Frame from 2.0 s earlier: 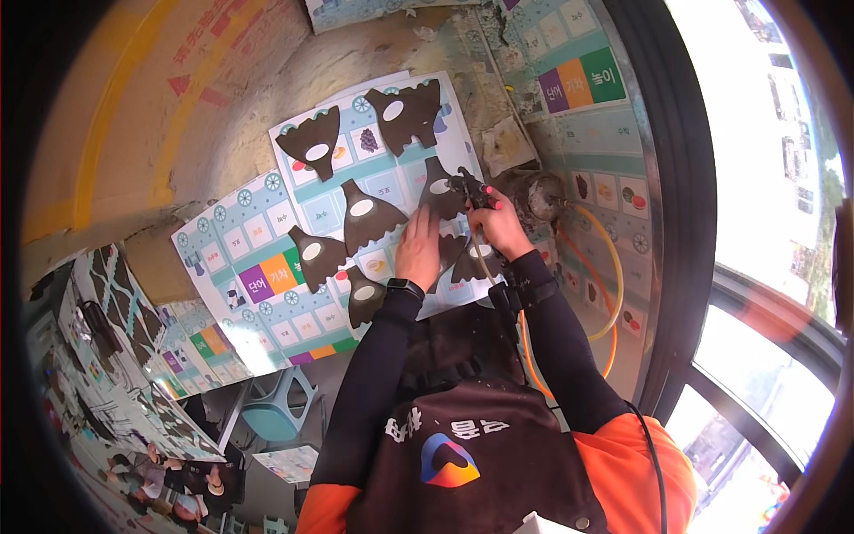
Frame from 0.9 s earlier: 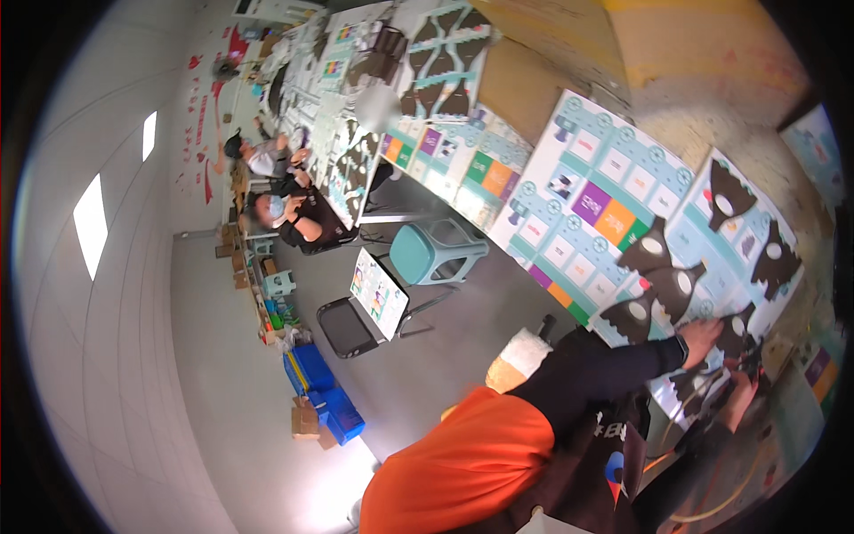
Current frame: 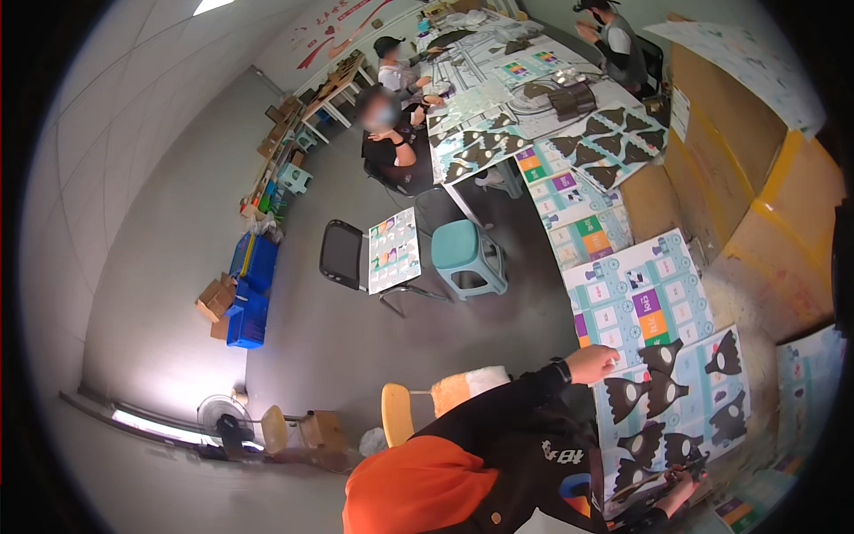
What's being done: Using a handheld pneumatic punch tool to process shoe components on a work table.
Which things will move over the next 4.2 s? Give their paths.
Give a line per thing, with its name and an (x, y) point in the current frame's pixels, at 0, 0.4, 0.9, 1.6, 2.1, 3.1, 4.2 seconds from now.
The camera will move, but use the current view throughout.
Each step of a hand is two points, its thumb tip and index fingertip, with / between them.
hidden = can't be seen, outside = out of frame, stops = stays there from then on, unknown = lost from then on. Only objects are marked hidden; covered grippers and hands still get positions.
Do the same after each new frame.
black pneumatic gun with hoses: (690, 473) (703, 456) (681, 440) (666, 479) (652, 508) (676, 486) (688, 479)
left hand: (610, 367)/(614, 360) (508, 273)/(483, 243) (549, 287)/(550, 256) (618, 446)/(653, 444) (581, 251)/(550, 197) (482, 246)/(519, 248) (578, 350)/(585, 349)
right hand: (683, 471)/(682, 466) (693, 459)/(690, 456) (661, 445)/(660, 447) (654, 486)/(660, 480) (646, 499)/(662, 490) (661, 492)/(663, 487) (676, 487)/(676, 478)

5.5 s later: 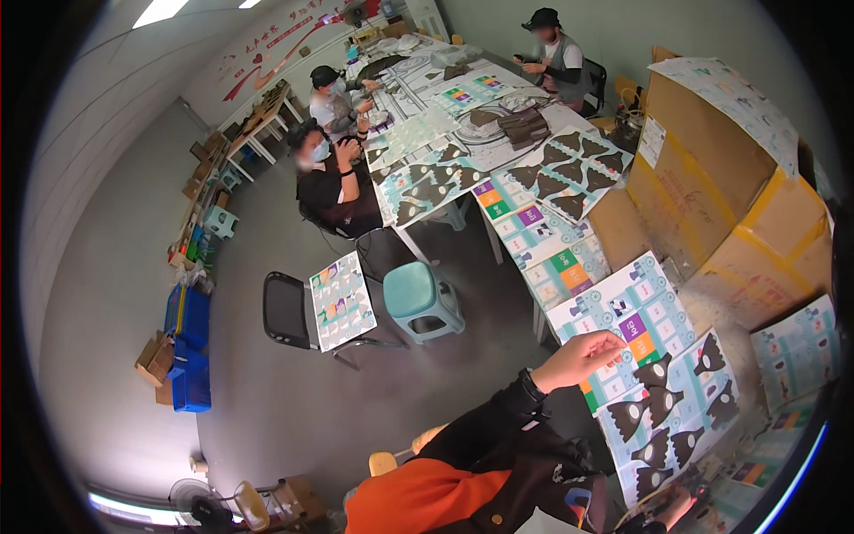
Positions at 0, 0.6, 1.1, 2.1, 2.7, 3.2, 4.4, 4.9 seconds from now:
black pneumatic gun with hoses: (695, 491) (699, 482) (684, 506) (694, 458) (688, 457) (692, 461) (691, 462) (702, 467)
left hand: (614, 354)/(622, 349) (610, 368)/(618, 362) (608, 338)/(597, 425) (652, 447)/(666, 439) (648, 448)/(663, 439) (645, 448)/(663, 439) (646, 450)/(664, 439) (703, 406)/(710, 402)
right hand: (680, 490)/(677, 484) (688, 487)/(685, 482) (671, 503)/(676, 497) (683, 466)/(686, 459) (679, 467)/(678, 463) (682, 467)/(682, 464) (681, 468)/(682, 464) (693, 471)/(695, 464)

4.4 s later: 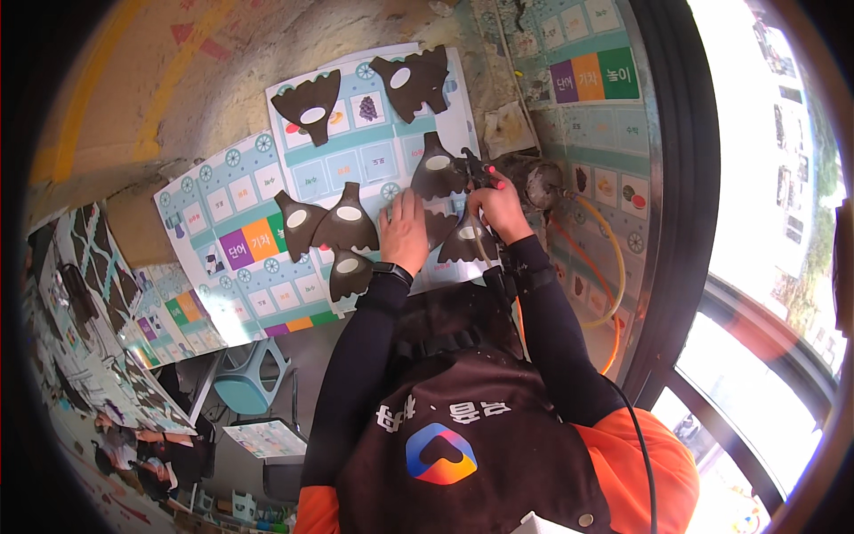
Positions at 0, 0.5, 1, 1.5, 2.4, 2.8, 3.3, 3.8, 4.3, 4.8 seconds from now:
black pneumatic gun with hoses: (478, 172) (496, 168) (509, 181) (450, 153) (409, 131) (414, 133) (421, 129) (407, 133) (409, 126) (411, 136)
brown scalloped piece with white oval: (403, 83) (403, 83) (412, 92) (375, 131) stops
left hand: (421, 230)/(417, 196) (394, 123)/(395, 106) (403, 89)/(410, 66) (371, 155)/(375, 136) (379, 195)/(374, 163) stops
right hand: (475, 198)/(470, 189) (491, 195)/(484, 175) (502, 205)/(495, 184) (456, 182)/(446, 165) (411, 155)/(407, 152) (416, 157)/(412, 153) (423, 154)/(418, 147) (412, 157)/(407, 153) (410, 150)/(407, 145) (412, 162)/(409, 156)

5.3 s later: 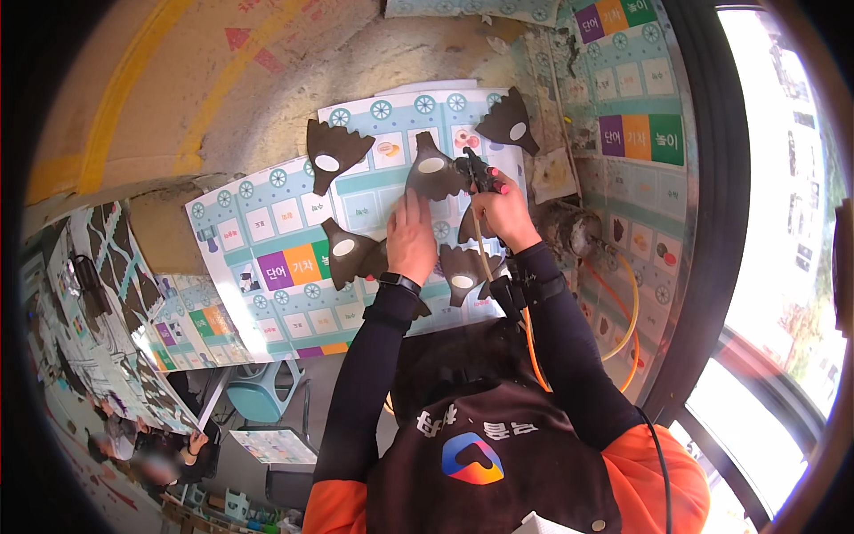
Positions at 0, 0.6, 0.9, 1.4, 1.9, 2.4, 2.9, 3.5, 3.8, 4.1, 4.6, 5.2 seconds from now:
black pneumatic gun with hoses: (479, 174) (498, 193) (511, 210) (446, 209) (387, 172) (384, 175) (399, 170) (402, 169) (402, 167) (389, 180) (471, 180) (553, 239)
brown scalloped piece with white oval: (335, 152) (329, 140) (335, 164) (364, 173) (362, 173) (362, 173) (362, 173) (362, 173) (362, 173) (362, 173) (361, 176) (351, 182)
left hand: (425, 232)/(422, 197) (354, 154)/(363, 127) (346, 146)/(342, 136) (349, 191)/(335, 189) (361, 212)/(356, 189) (364, 220)/(354, 189) (365, 221)/(355, 190) (365, 220)/(355, 188) (364, 220)/(354, 188) (364, 219)/(354, 189) (355, 199)/(330, 192) (466, 135)/(477, 108)
right hand: (480, 199)/(475, 191) (499, 222)/(489, 203) (513, 238)/(504, 218) (447, 240)/(438, 219) (389, 195)/(386, 188) (392, 199)/(388, 194) (403, 196)/(400, 192) (403, 197)/(401, 193) (403, 196)/(401, 189) (395, 207)/(392, 201) (465, 210)/(458, 186) (540, 263)/(539, 236)

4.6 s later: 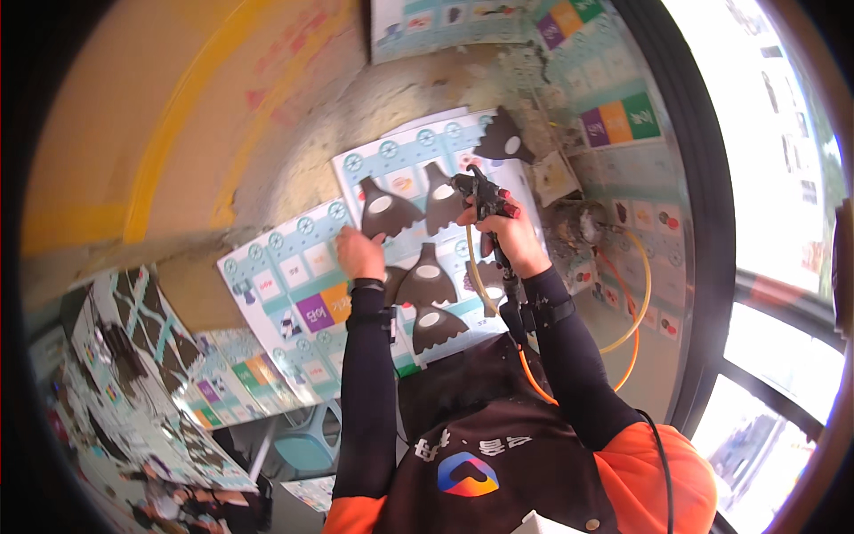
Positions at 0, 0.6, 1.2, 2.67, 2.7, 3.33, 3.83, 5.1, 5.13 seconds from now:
black pneumatic gun with hoses: (486, 195) (580, 228) (584, 219) (524, 142) (524, 142) (529, 136) stops
brown scalloped piece with white oval: (386, 211) (368, 224) stops
brown scalloped piece with white oval: (503, 140) (503, 140) (489, 144) (483, 149) stops
left hand: (382, 234)/(358, 232) (472, 158)/(477, 132) (486, 137)/(486, 116) (476, 205)/(471, 174) (475, 204)/(471, 174) (471, 199)/(469, 173) unknown
right hand: (486, 222)/(476, 203) (561, 257)/(555, 233) (569, 250)/(561, 229) (513, 168)/(511, 164) (513, 168)/(510, 165) (517, 163)/(514, 159) stops

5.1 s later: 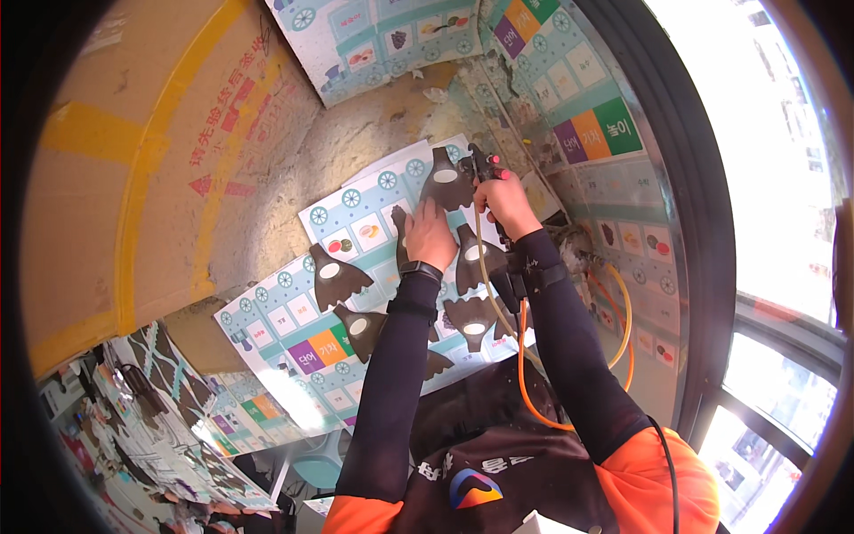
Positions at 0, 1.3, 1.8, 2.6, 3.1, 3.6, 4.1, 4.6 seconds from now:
black pneumatic gun with hoses: (484, 167) (561, 293) (569, 298) stops
brown scalloped piece with white oval: (336, 278) (336, 278) (336, 278) (358, 230) stops
brown scalloped piece with white oval: (362, 331) (362, 331) (362, 331) (362, 331) (356, 327) (365, 290) (358, 280) (358, 280)
left hand: (441, 229)/(439, 208) (317, 392)/(314, 382) (329, 332)/(319, 324) (327, 230)/(322, 227) (361, 337)/(346, 342) (339, 293)/(334, 292) (343, 332)/(334, 324) (335, 411)/(334, 405)
right hand: (479, 190)/(480, 198) (554, 294)/(571, 275) (531, 311)/(541, 295) (540, 325)/(541, 312) (500, 333)/(506, 320) (426, 321)/(440, 314) (467, 347)/(471, 339) (519, 326)/(529, 316)

